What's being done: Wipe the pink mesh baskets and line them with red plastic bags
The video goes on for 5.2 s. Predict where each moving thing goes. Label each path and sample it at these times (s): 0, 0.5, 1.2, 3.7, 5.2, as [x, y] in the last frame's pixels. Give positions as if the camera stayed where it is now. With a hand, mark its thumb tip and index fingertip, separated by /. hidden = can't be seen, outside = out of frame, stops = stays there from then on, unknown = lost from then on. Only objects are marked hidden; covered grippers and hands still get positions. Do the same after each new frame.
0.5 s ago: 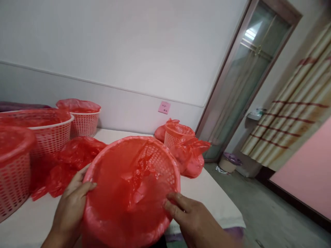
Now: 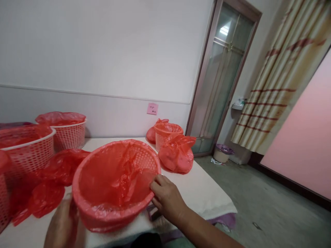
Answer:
pink mesh basket with red liner: [117, 185] [157, 166] [209, 178] hidden hidden
empty red plastic bag: [79, 158] [79, 158] [79, 158] [135, 142] [102, 191]
left hand: [70, 195]/[81, 192] [106, 230]/[107, 225] [106, 237]/[109, 226] [100, 193]/[98, 197] [70, 205]/[70, 205]
right hand: [155, 196]/[152, 194] [190, 165]/[190, 165] [231, 184]/[231, 184] [130, 153]/[131, 154] unknown

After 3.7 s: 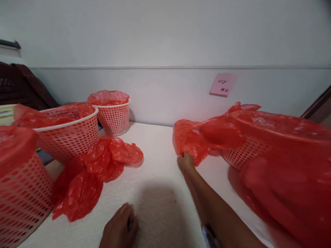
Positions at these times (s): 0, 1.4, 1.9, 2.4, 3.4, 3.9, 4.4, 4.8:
empty red plastic bag: [192, 141] [133, 232] [116, 232] [101, 228] [121, 209] [99, 195] [105, 196] [56, 246]
left hand: [134, 215]/[132, 224] [94, 227]/[96, 223] unknown

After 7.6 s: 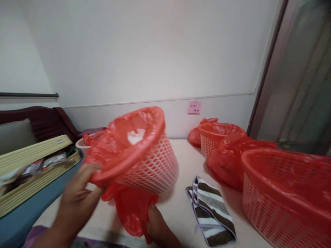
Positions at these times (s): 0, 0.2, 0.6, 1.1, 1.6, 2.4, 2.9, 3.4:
pale pink mesh basket: [142, 157] [167, 179] [168, 183] [171, 189] [166, 194] stops
red plastic bag holding white waste: [127, 141] [162, 160] [166, 168] [170, 170] [169, 171] [163, 171] [163, 168] [161, 171]
left hand: [118, 179]/[118, 172] [144, 186]/[145, 189] [146, 191]/[149, 188] [150, 200]/[157, 192] [149, 170]/[145, 179] [143, 156]/[138, 164] [127, 163]/[131, 164] [153, 150]/[153, 148]

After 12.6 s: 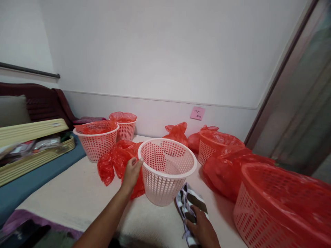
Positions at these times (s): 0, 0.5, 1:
pale pink mesh basket: [165, 170] [158, 182] [180, 229]
striped cleaning cloth: [189, 208] [208, 226] [261, 230]
left hand: [142, 159]/[140, 158] [132, 187]/[132, 177] [144, 223]/[142, 196]
right hand: [189, 220]/[190, 208] [209, 211]/[205, 213] [257, 220]/[254, 211]

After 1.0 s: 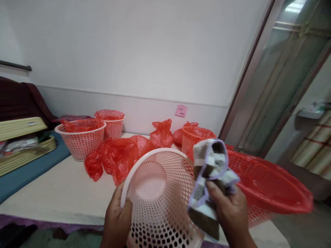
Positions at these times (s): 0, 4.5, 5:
pale pink mesh basket: [161, 200] [150, 194] hidden
striped cleaning cloth: [209, 186] [166, 217] [141, 208]
left hand: [132, 197]/[130, 179] [133, 239]/[130, 226] unknown
right hand: [207, 180]/[208, 176] [156, 228]/[161, 209] [147, 220]/[142, 210]

